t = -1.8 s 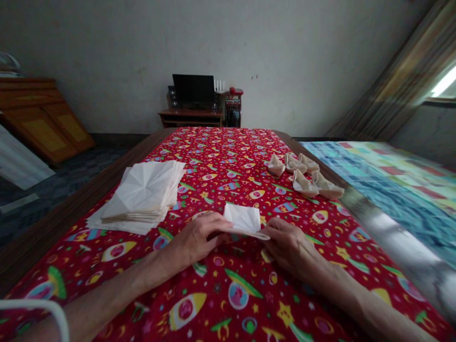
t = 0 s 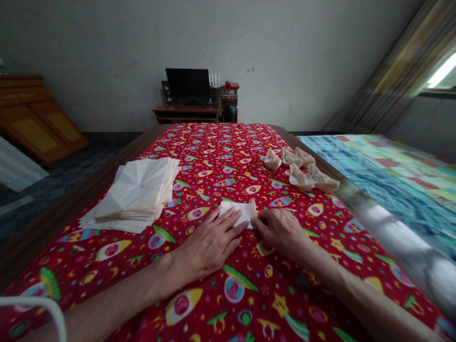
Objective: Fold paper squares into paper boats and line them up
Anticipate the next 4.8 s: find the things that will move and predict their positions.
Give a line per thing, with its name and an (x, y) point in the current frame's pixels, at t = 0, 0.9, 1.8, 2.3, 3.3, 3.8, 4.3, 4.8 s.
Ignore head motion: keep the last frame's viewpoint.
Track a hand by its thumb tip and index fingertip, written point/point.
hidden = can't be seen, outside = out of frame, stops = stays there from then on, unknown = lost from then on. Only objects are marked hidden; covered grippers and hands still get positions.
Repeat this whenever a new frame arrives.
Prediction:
left hand: (239, 241)/(250, 224) (235, 243)/(245, 225) (225, 222)/(227, 224) (219, 218)/(226, 219) (231, 237)/(235, 237) (229, 226)/(227, 233) (228, 224)/(223, 232) (226, 226)/(221, 232)
right hand: (255, 219)/(263, 230) (258, 265)/(249, 233) (263, 213)/(262, 216) (254, 221)/(258, 227) (258, 232)/(253, 235) (261, 232)/(256, 235) (257, 240)/(249, 236) (258, 241)/(249, 236)

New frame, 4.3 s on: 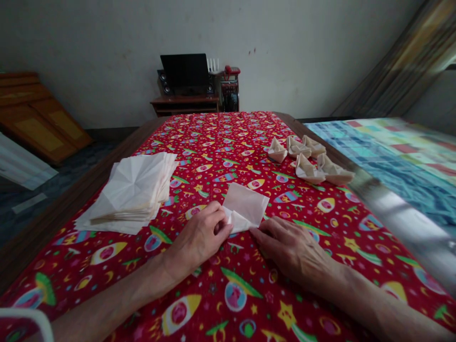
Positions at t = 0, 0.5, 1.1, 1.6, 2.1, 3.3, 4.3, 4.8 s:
white paper sheet: (244, 208) (244, 208) (244, 207) (243, 206) (242, 208) (245, 208) (241, 219) (238, 215)
left hand: (229, 223)/(224, 232) (227, 225)/(221, 232) (231, 227)/(242, 219) (229, 241)/(248, 227) (209, 247)/(239, 233) (224, 234)/(239, 229) (216, 243)/(238, 234) (220, 243)/(242, 230)
right hand: (261, 241)/(252, 236) (262, 241)/(252, 235) (264, 239)/(252, 235) (260, 238)/(252, 235) (260, 239)/(252, 235) (277, 209)/(257, 196) (255, 236)/(258, 246) (249, 223)/(259, 231)

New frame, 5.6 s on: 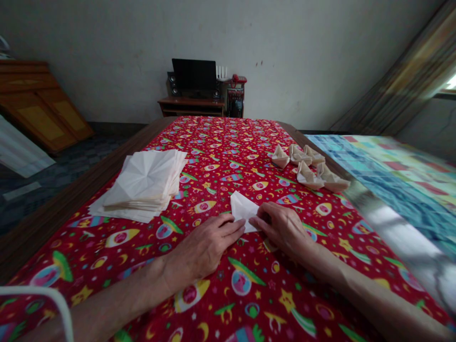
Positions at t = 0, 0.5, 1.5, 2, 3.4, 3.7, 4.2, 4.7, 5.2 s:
white paper sheet: (244, 211) (246, 210) (250, 217) (250, 216) (252, 218) (252, 216) (251, 215) (251, 211) (254, 214)
left hand: (225, 240)/(248, 230) (227, 241)/(248, 230) (246, 217)/(252, 202) (243, 219)/(249, 197) (246, 209)/(242, 208) (242, 208)/(242, 212) (227, 215)/(235, 215) (263, 244)/(270, 219) (249, 245)/(258, 221)
right hand: (256, 221)/(258, 221) (257, 255)/(244, 232) (263, 223)/(270, 221) (269, 225)/(273, 222) (261, 211)/(263, 212) (268, 211)/(266, 217) (275, 228)/(265, 223) (274, 227)/(266, 226) (275, 233)/(264, 224)

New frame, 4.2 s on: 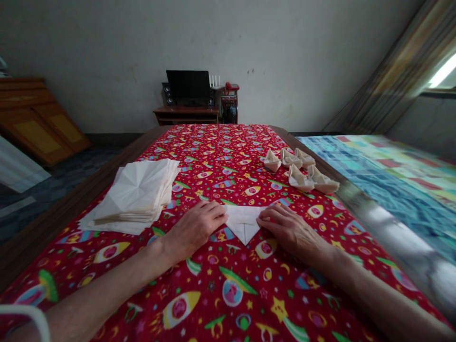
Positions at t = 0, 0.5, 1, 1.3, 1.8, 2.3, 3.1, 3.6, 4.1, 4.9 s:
white paper sheet: (244, 221) (243, 217) (245, 220) (244, 222) (244, 221) (245, 222) (244, 216) (243, 213) stops
left hand: (219, 222)/(228, 222) (255, 251)/(262, 224) (241, 253)/(250, 227) (224, 244)/(234, 226) (233, 218)/(232, 203) (232, 220)/(228, 218) (228, 226)/(229, 224) (226, 220)/(223, 225) (225, 213)/(219, 219) (227, 232)/(252, 219)
right hand: (267, 233)/(258, 229) (267, 232)/(259, 232) (267, 239)/(256, 230) (266, 235)/(261, 233) (260, 222)/(256, 206) (260, 220)/(261, 212) (265, 225)/(264, 228) (267, 218)/(269, 226) (263, 213)/(269, 221) (263, 214)/(271, 222)

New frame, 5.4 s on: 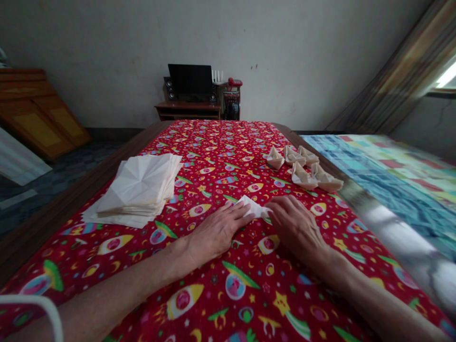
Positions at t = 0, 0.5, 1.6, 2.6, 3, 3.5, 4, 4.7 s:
white paper sheet: (249, 208) (246, 206) (238, 209) (243, 198) (242, 196) (250, 204) (252, 207) (246, 217)
left hand: (230, 227)/(256, 218) (220, 231)/(246, 218) (204, 218)/(222, 210) (246, 207)/(247, 199) (247, 205)/(247, 197) (244, 202)/(248, 183) (245, 205)/(253, 189) (242, 208)/(249, 214)
right hand: (270, 215)/(264, 214) (263, 242)/(252, 217) (251, 217)/(248, 216) (255, 211)/(250, 214) (254, 207)/(251, 208) (262, 200)/(254, 195) (259, 205)/(255, 208) (254, 212)/(253, 209)

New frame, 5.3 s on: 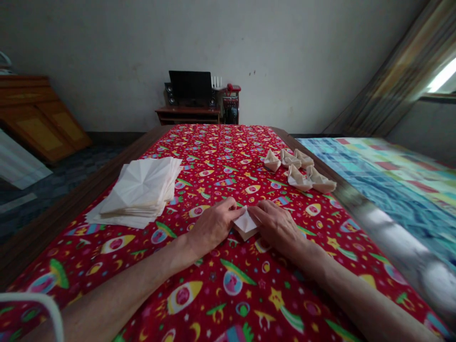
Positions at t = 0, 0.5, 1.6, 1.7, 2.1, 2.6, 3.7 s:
left hand: (238, 216)/(247, 215) (233, 219)/(246, 212) (238, 220)/(242, 218) (237, 218)/(243, 216) (233, 211)/(246, 208) (234, 209)/(249, 203) (237, 205)/(238, 212)
right hand: (256, 218)/(252, 218) (256, 220)/(255, 223) (259, 224)/(255, 224) (259, 221)/(256, 222) (262, 213)/(255, 206) (265, 209)/(255, 202) (262, 223)/(247, 220)

